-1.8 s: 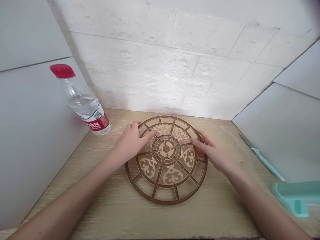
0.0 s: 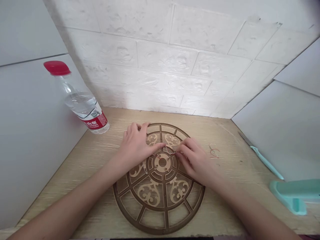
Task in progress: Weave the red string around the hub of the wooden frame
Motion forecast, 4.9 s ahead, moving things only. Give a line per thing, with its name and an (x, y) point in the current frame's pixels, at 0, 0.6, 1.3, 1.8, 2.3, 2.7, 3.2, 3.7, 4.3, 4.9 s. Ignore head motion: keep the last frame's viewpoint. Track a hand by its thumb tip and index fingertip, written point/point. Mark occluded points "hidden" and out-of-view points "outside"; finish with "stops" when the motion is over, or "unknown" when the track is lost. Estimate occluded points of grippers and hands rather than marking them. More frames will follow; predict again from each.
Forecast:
round carved wooden frame: (162, 163) (163, 164) (163, 165) (163, 165) (162, 165) (162, 163) (158, 158) (156, 155) (157, 157) (159, 159)
thin red string: (174, 153) (174, 152) (175, 155) (175, 155) (175, 153) (174, 153) (179, 140) (178, 141) (179, 143) (177, 152)
left hand: (165, 144)/(149, 123) (166, 144)/(150, 123) (166, 144)/(150, 124) (166, 144)/(150, 124) (165, 144)/(149, 124) (165, 144)/(149, 123) (160, 139)/(141, 123) (156, 136)/(136, 125) (157, 138)/(138, 126) (157, 139)/(140, 128)
right hand: (180, 154)/(178, 156) (179, 154)/(178, 158) (181, 156)/(178, 159) (182, 156)/(176, 159) (184, 158)/(175, 154) (185, 159)/(175, 154) (187, 149)/(182, 142) (184, 143)/(181, 135) (185, 148)/(179, 145) (180, 152)/(178, 156)

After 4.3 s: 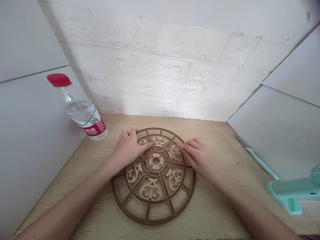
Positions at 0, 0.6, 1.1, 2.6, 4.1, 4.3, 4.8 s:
thin red string: (177, 147) (175, 157) (174, 165) (177, 166) (176, 173) (177, 173) (181, 180)
right hand: (183, 152)/(177, 149) (178, 156)/(176, 160) (177, 164)/(179, 169) (183, 172)/(178, 168) (185, 173)/(176, 176) (185, 171)/(175, 177) (181, 173)/(172, 177)

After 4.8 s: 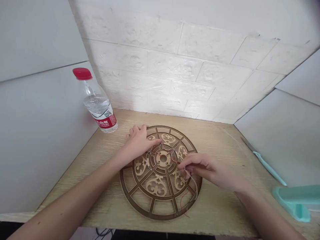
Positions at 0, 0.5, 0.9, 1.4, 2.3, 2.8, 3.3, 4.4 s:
thin red string: (188, 175) (179, 175) (178, 174) (176, 171) (175, 174) (177, 178) (175, 176) (167, 177)
right hand: (188, 168)/(179, 171) (183, 168)/(175, 170) (181, 169)/(174, 169) (184, 169)/(172, 169) (185, 167)/(174, 167) (184, 175)/(174, 175) (180, 174)/(174, 175) (174, 176)/(167, 176)

